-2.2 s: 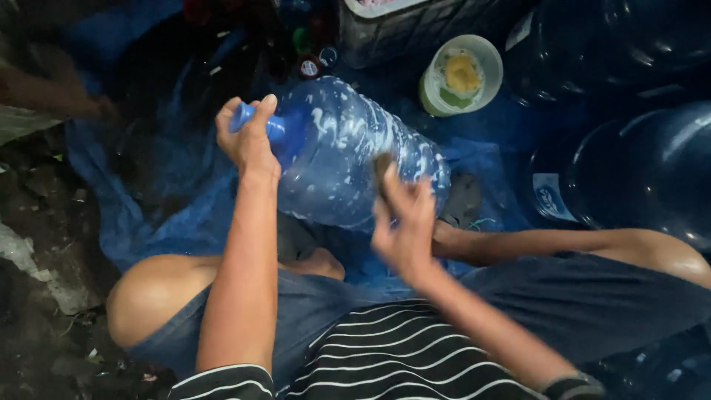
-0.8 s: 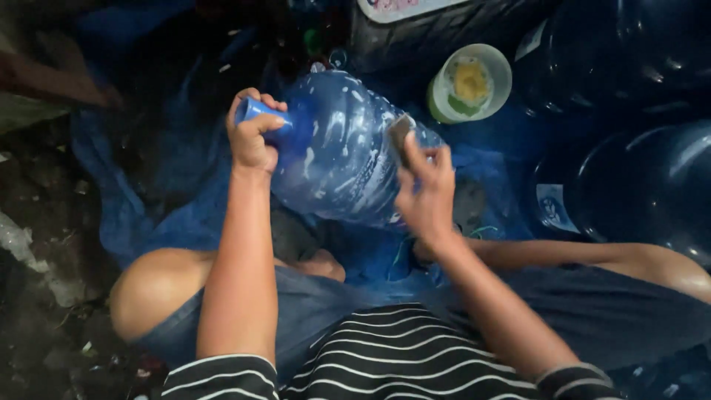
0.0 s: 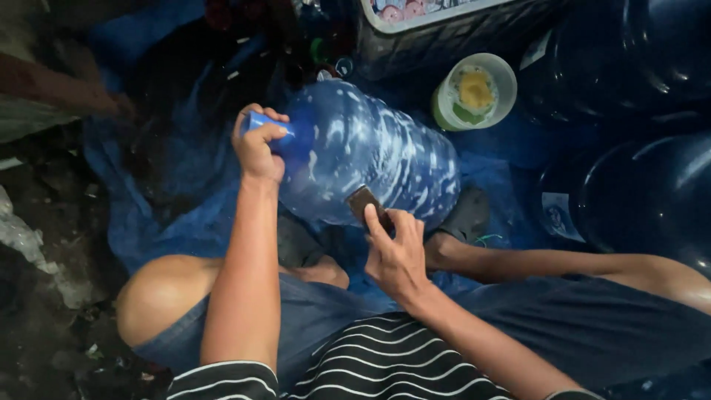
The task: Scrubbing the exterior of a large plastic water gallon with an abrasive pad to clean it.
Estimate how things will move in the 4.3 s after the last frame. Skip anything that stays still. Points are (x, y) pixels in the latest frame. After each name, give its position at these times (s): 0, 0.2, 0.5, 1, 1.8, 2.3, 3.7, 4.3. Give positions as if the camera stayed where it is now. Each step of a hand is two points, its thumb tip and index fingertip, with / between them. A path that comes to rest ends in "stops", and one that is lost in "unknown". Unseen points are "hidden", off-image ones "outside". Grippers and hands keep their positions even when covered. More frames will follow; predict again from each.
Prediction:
large blue plastic water gallon: (361, 156) (359, 157) (360, 157) (363, 156) (359, 152) (365, 148) (372, 152) (366, 172)
dark brown scrub brush: (369, 210) (389, 145) (355, 196) (352, 209) (374, 162) (377, 145) (371, 175) (394, 129)
left hand: (287, 131)/(264, 112) (294, 132)/(271, 111) (295, 132)/(271, 112) (297, 129)/(274, 109) (291, 119)/(266, 114) (300, 110)/(267, 112) (312, 121)/(286, 112) (321, 130)/(300, 115)
right hand: (374, 232)/(371, 204) (378, 174)/(395, 140) (375, 215)/(354, 189) (379, 224)/(348, 207) (386, 185)/(372, 162) (388, 169)/(370, 147) (405, 196)/(361, 169) (409, 158)/(384, 124)

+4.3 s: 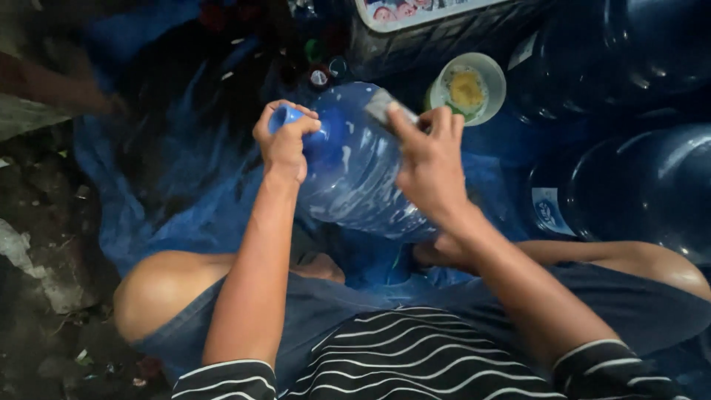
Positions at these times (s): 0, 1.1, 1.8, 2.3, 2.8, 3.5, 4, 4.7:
large blue plastic water gallon: (364, 162) (360, 160) (366, 159) (367, 163) (366, 155) (363, 145) (364, 147) (369, 151)
dark brown scrub brush: (394, 117) (392, 128) (383, 202) (380, 191) (406, 187) (422, 123) (416, 113) (426, 186)
left hand: (320, 120)/(299, 105) (315, 126)/(294, 106) (294, 116)/(268, 108) (299, 119)/(274, 108) (291, 122)/(264, 111) (307, 124)/(282, 101) (317, 127)/(295, 103) (315, 129)/(295, 105)
right hand: (408, 146)/(385, 111) (419, 163)/(387, 132) (383, 221)/(393, 187) (362, 207)/(387, 173) (396, 198)/(417, 169) (418, 147)/(424, 115) (411, 132)/(423, 108) (413, 194)/(436, 162)

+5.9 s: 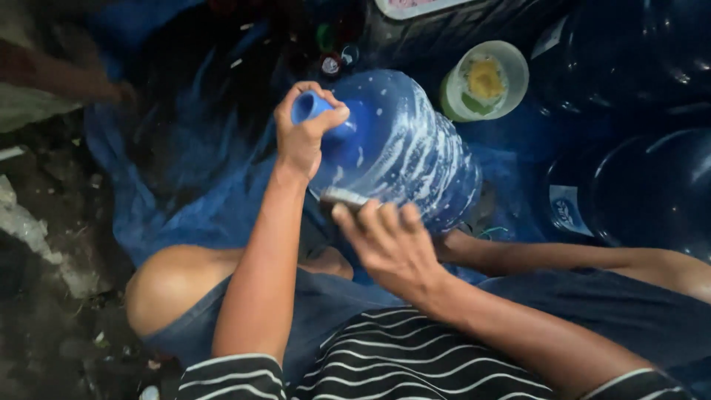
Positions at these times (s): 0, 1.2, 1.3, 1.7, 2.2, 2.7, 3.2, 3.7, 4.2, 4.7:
large blue plastic water gallon: (387, 153) (394, 158) (382, 164) (387, 158) (367, 164) (364, 173) (366, 166) (364, 169) (360, 175) (365, 181)
dark brown scrub brush: (349, 206) (379, 189) (407, 145) (405, 185) (411, 131) (399, 169) (374, 183) (393, 182) (423, 148) (423, 143)
left hand: (346, 117)/(324, 102) (379, 137)/(355, 119) (371, 139)/(348, 118) (351, 109)/(319, 97) (324, 114)/(304, 100) (329, 120)/(312, 104) (319, 117)/(299, 105) (321, 119)/(303, 107) (320, 121)/(303, 104) (321, 120)/(299, 102)
right hand: (377, 227)/(340, 203) (412, 207)/(373, 177) (440, 178)/(405, 144) (434, 205)/(408, 178) (432, 168)/(399, 137) (424, 199)/(392, 169) (413, 200)/(382, 174) (411, 199)/(397, 173) (426, 177)/(423, 146) (425, 161)/(429, 138)

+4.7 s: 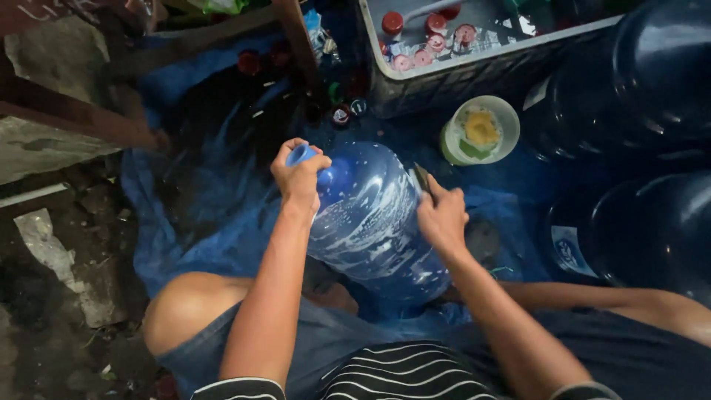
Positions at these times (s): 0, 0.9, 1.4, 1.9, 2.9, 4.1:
large blue plastic water gallon: (369, 217) (378, 200) (376, 207) (375, 196) (371, 201) (388, 192)
dark brown scrub brush: (423, 183) (426, 191) (424, 185) (443, 191) (405, 155) (409, 196)
left hand: (330, 161)/(311, 146) (328, 160)/(304, 142) (330, 169)/(311, 150) (326, 181)/(310, 155) (332, 162)/(314, 148) (345, 163)/(328, 156)
right hand: (425, 200)/(429, 178) (423, 211)/(436, 183) (418, 204)/(432, 177) (431, 205)/(446, 177) (412, 190)/(397, 157) (400, 208)/(414, 175)

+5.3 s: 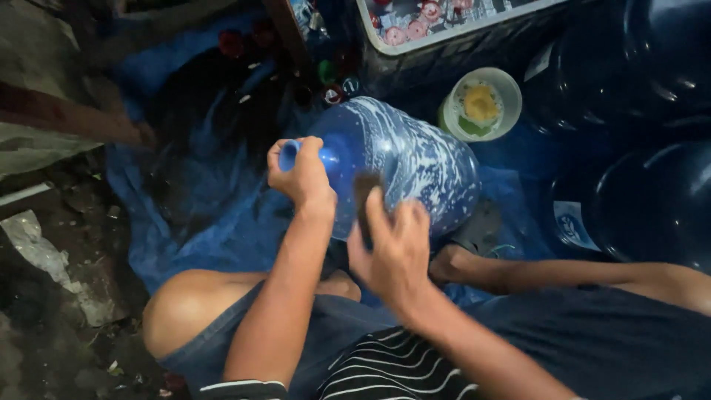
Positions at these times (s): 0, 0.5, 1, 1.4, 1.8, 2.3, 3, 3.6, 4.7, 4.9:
large blue plastic water gallon: (389, 169) (383, 177) (380, 179) (371, 171) (379, 174) (365, 180) (366, 177) (351, 157) (347, 163) (349, 167)
dark brown scrub brush: (368, 203) (395, 151) (409, 197) (424, 149) (437, 147) (421, 153) (435, 145) (467, 109) (405, 216) (424, 172)
left hand: (319, 142)/(298, 142) (323, 147)/(301, 144) (318, 144)/(296, 135) (319, 165)/(296, 138) (335, 168)/(312, 142) (320, 149)/(295, 137) (304, 146)/(280, 133) (273, 136)/(246, 129) (272, 145)/(246, 135) (284, 152)/(257, 136)
right hand: (359, 220)/(373, 192) (389, 160)/(402, 146) (404, 210)/(415, 176) (426, 175)/(436, 142) (430, 163)/(443, 139) (411, 171)/(421, 147) (435, 168)/(441, 141) (466, 126)/(474, 125) (400, 229)/(418, 203) (416, 190)/(433, 166)

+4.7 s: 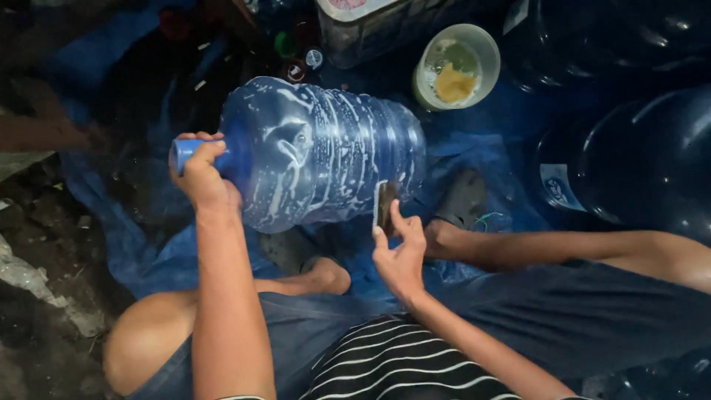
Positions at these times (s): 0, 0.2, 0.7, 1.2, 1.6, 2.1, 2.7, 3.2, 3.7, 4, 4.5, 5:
large blue plastic water gallon: (317, 156) (318, 161) (320, 170) (322, 157) (321, 157) (324, 164) (320, 172) (321, 190) (321, 179) (314, 178) (323, 178) (320, 165)
dark brown scrub brush: (384, 207) (401, 156) (399, 195) (405, 156) (400, 160) (418, 133) (414, 159) (399, 159) (367, 206) (390, 157) (413, 150) (400, 158)
left hand: (230, 145)/(200, 137) (244, 153)/(211, 139) (226, 141)/(195, 145) (240, 170)/(204, 143) (229, 137)/(200, 141) (238, 156)/(207, 145) (227, 138)/(188, 136) (237, 149)/(201, 141) (234, 152)/(198, 146) (232, 146)/(198, 141) (248, 160)/(215, 139) (231, 174)/(201, 144)
right hand: (380, 220)/(396, 192) (395, 176)/(410, 148) (394, 208)/(406, 180) (402, 173)/(418, 144) (395, 181)/(408, 151) (411, 155)/(413, 135) (407, 183)/(417, 161) (397, 167)/(400, 155) (370, 224)/(377, 194) (389, 184)/(396, 155) (417, 167)/(421, 151) (399, 173)/(416, 145)

